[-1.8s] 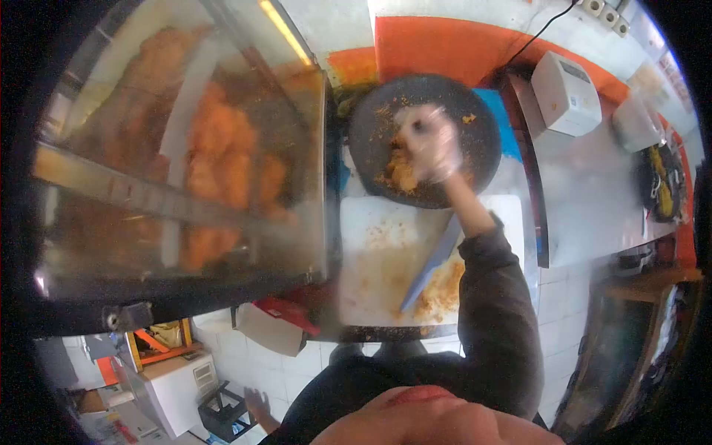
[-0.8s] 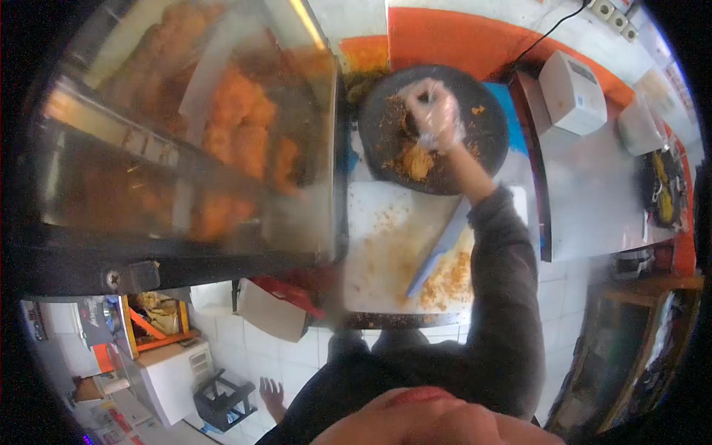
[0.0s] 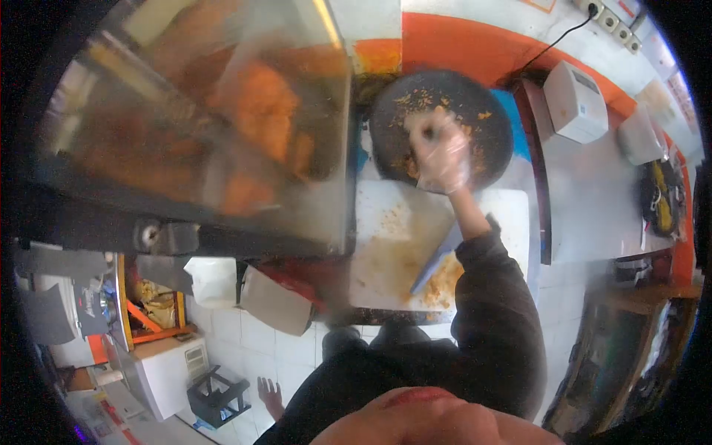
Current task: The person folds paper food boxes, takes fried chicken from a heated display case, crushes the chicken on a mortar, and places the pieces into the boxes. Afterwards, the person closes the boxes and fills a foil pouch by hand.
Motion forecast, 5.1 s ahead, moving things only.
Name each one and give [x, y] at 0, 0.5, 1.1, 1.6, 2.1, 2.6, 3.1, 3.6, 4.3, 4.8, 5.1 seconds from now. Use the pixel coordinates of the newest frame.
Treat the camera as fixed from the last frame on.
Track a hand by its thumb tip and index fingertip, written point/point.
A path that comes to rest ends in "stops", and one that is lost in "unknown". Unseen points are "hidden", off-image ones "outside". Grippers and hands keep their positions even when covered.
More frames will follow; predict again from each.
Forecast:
dark stone pestle: [428, 133] [437, 113] [442, 118] [447, 139] [458, 114] [466, 95] hidden hidden hidden hidden hidden
white paper food box: [276, 301] [276, 301] [276, 301] [276, 301] [276, 301] [276, 301] [276, 301] [276, 301] [275, 284] [287, 272] [294, 270]
fried chicken piece: [428, 126] [428, 126] [428, 126] [428, 126] [428, 126] [432, 120] [445, 126] [359, 341] [263, 315] [278, 302] [288, 297]
left hand: [263, 380]/[259, 371] [266, 375]/[264, 366] [266, 373]/[267, 366] [265, 362]/[266, 354] [266, 373]/[266, 368] [273, 373]/[273, 367] [249, 371]/[247, 365] [260, 337]/[252, 328] [279, 331]/[274, 325] [287, 319]/[271, 300] [292, 316]/[272, 294]
right hand: [419, 125]/[419, 128] [428, 103]/[428, 101] [428, 106]/[431, 107] [445, 117]/[446, 118] [457, 112]/[446, 77] [450, 134]/[418, 118] [450, 134]/[444, 96] [407, 275]/[396, 249] [281, 322]/[271, 295] [281, 308]/[280, 292] [283, 305]/[290, 293]

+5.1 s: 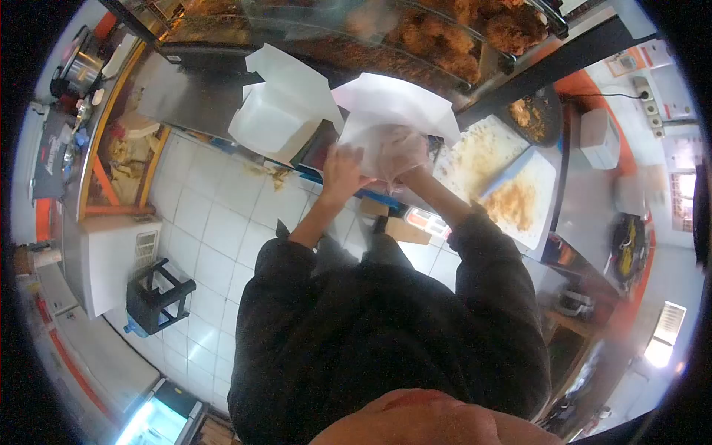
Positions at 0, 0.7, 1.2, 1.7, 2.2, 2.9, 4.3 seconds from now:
fried chicken piece: [527, 117] [527, 117] [516, 105] [531, 137] [349, 146] [265, 122] hidden
left hand: [373, 179]/[361, 147] [381, 184]/[376, 151] [347, 233]/[338, 220] [327, 180]/[326, 170] [330, 160]/[328, 145] [274, 197]/[273, 193] [145, 86]/[141, 84]
right hand: [385, 157]/[394, 148] [533, 121]/[540, 112] [508, 91]/[514, 90] [540, 123]/[527, 115] [354, 138]/[364, 117] [290, 63]/[308, 37] outside

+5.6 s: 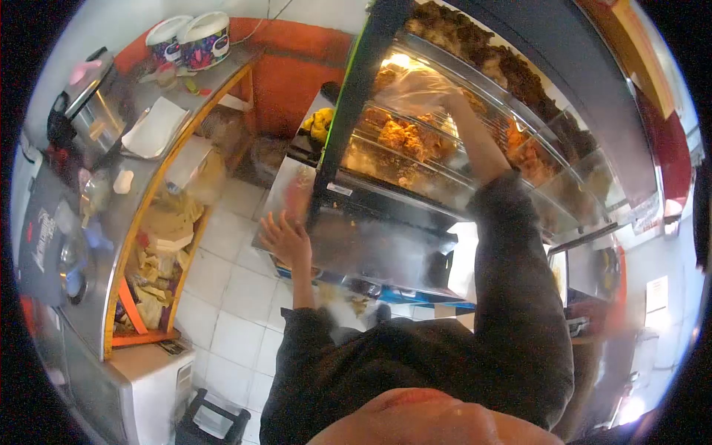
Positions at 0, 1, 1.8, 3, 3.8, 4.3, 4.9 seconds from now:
large fried chicken piece: hidden [490, 126] [579, 249] [570, 300] [579, 229] [584, 220] [584, 222]
small fried chicken piece: hidden hidden [501, 190] [547, 288] [565, 201] stops
left hand: [295, 223]/[281, 212] [299, 226]/[290, 216] [300, 221]/[285, 219] [551, 307]/[553, 304] [569, 268]/[565, 267] [571, 256]/[568, 256] [565, 260]/[561, 251]
right hand: [394, 111]/[394, 66] [428, 154]/[424, 114] [480, 251]/[507, 206] [545, 300]/[543, 297] [558, 227]/[559, 223] [564, 216]/[563, 217] [558, 193]/[554, 201]

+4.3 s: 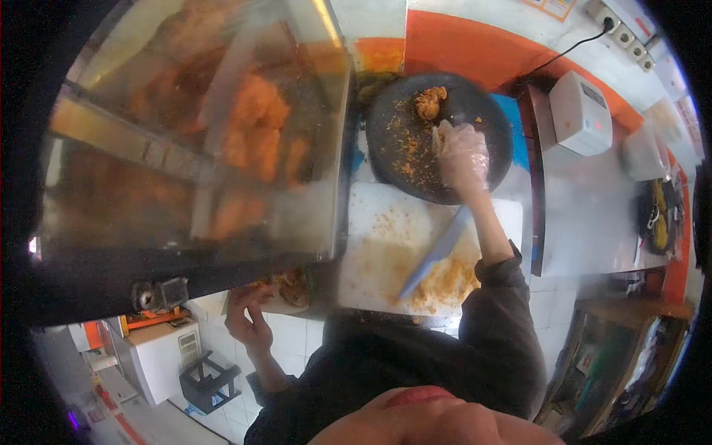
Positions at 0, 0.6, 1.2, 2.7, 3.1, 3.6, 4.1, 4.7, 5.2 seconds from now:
dark stone pestle: [454, 112] [454, 117] [458, 130] [446, 133] [439, 122] [421, 131] [475, 121] [481, 111] [481, 111]
large fried chicken piece: [449, 150] [451, 154] [451, 154] [451, 154] [451, 154] [451, 154] [451, 154] [442, 182] [415, 190]
left hand: [252, 295]/[258, 291] [300, 289]/[261, 273] [309, 291]/[263, 271] [304, 308]/[265, 278] [304, 313]/[265, 284] [303, 308]/[264, 275] [301, 305]/[267, 269] [294, 331]/[260, 293] [210, 342]/[191, 322]
right hand: [443, 137]/[448, 140] [447, 84]/[453, 103] [456, 110]/[463, 117] [438, 120]/[443, 123] [435, 97]/[436, 101] [413, 116]/[417, 115] [481, 89]/[487, 91] [434, 162]/[441, 151] [422, 156]/[421, 137]

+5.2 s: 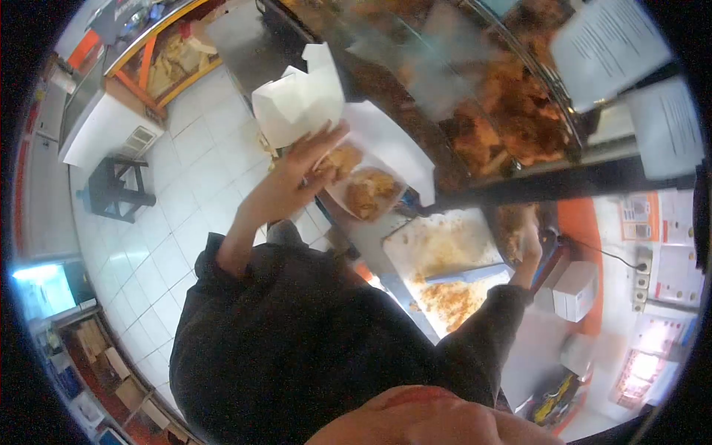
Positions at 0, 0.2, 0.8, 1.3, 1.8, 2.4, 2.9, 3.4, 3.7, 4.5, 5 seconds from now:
dark stone pestle: [549, 231] [549, 231] [549, 231] [549, 231] [549, 231] [549, 231] [545, 225] [542, 220] [569, 232] [542, 207] [538, 221]
white paper food box: [298, 102] [294, 95] [310, 104] [310, 100] [307, 118] stops
large fried chicken piece: [515, 231] [514, 244] [296, 114] [311, 122] [307, 131] stops
small fried chicken piece: [535, 194] [535, 194] [535, 194] [535, 194] [535, 194] [539, 193] [536, 220] stops
left hand: [331, 169]/[346, 131] [264, 98]/[270, 74] [282, 88]/[285, 76] [282, 88]/[286, 78] [282, 78]/[270, 47] [223, 200]/[220, 194] [242, 235]/[241, 229] [259, 239]/[261, 234] [261, 233]/[265, 227] [254, 241]/[257, 236] [269, 235]/[273, 230]
right hand: [532, 220]/[535, 211] [531, 244]/[534, 230] [290, 126]/[308, 114] [288, 120]/[301, 104] [472, 235]/[483, 237] [534, 195]/[543, 189] [559, 222]/[570, 210] [559, 206]/[559, 205] [584, 218]/[582, 223] [549, 200]/[549, 205] [547, 212]/[547, 218]

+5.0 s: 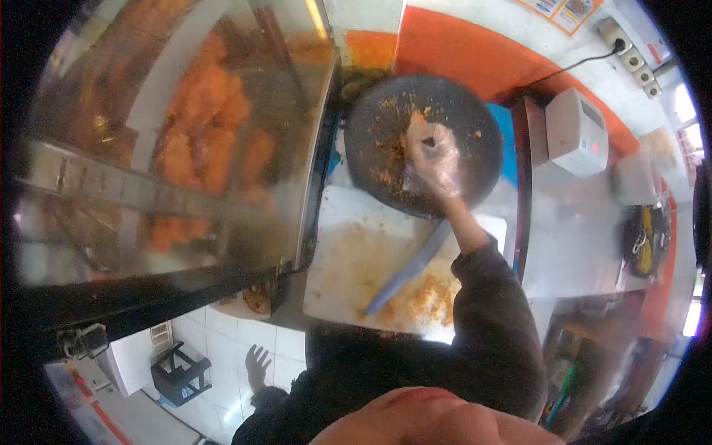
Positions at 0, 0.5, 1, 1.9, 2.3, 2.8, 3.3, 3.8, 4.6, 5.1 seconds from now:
dark stone pestle: [428, 142] [426, 106] [467, 136] hidden hidden hidden hidden hidden hidden hidden
white paper food box: [172, 285] [172, 285] [172, 285] [172, 285] [172, 285] [163, 265] stops
small fried chicken piece: [416, 139] [416, 139] [416, 139] [425, 148] [421, 223] [152, 268] [168, 273] stops
left hand: [250, 353]/[253, 344] [255, 360]/[259, 352] [248, 365]/[251, 358] [254, 364]/[258, 359] [182, 332]/[182, 324] [155, 291]/[152, 284] [158, 328]/[155, 317] [189, 325]/[187, 310] [224, 375]/[224, 364] [332, 385]/[332, 367]
right hand: [415, 131]/[423, 137] [410, 78]/[417, 88] [462, 105]/[468, 113] [402, 150]/[395, 133] [391, 233]/[398, 200] [139, 325]/[144, 304] [166, 344]/[171, 316] [243, 399]/[260, 361] [345, 178]/[338, 170] [352, 359]/[349, 356]

